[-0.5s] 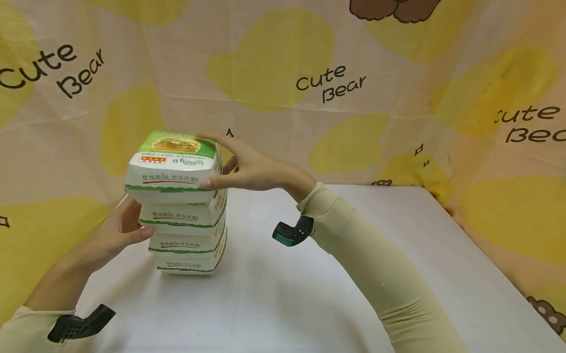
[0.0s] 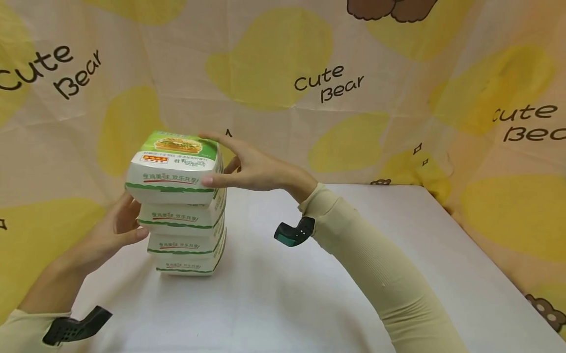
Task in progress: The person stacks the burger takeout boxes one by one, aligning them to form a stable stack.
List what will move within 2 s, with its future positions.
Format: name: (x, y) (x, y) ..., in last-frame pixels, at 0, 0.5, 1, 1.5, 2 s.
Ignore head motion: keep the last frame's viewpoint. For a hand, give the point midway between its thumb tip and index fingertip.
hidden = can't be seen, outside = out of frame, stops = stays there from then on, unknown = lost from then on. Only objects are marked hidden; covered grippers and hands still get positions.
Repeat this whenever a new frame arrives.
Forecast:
left hand: (148, 206) (146, 206) (145, 206) (143, 205) (135, 199)
right hand: (197, 157) (202, 158) (207, 157) (227, 159) (248, 166)

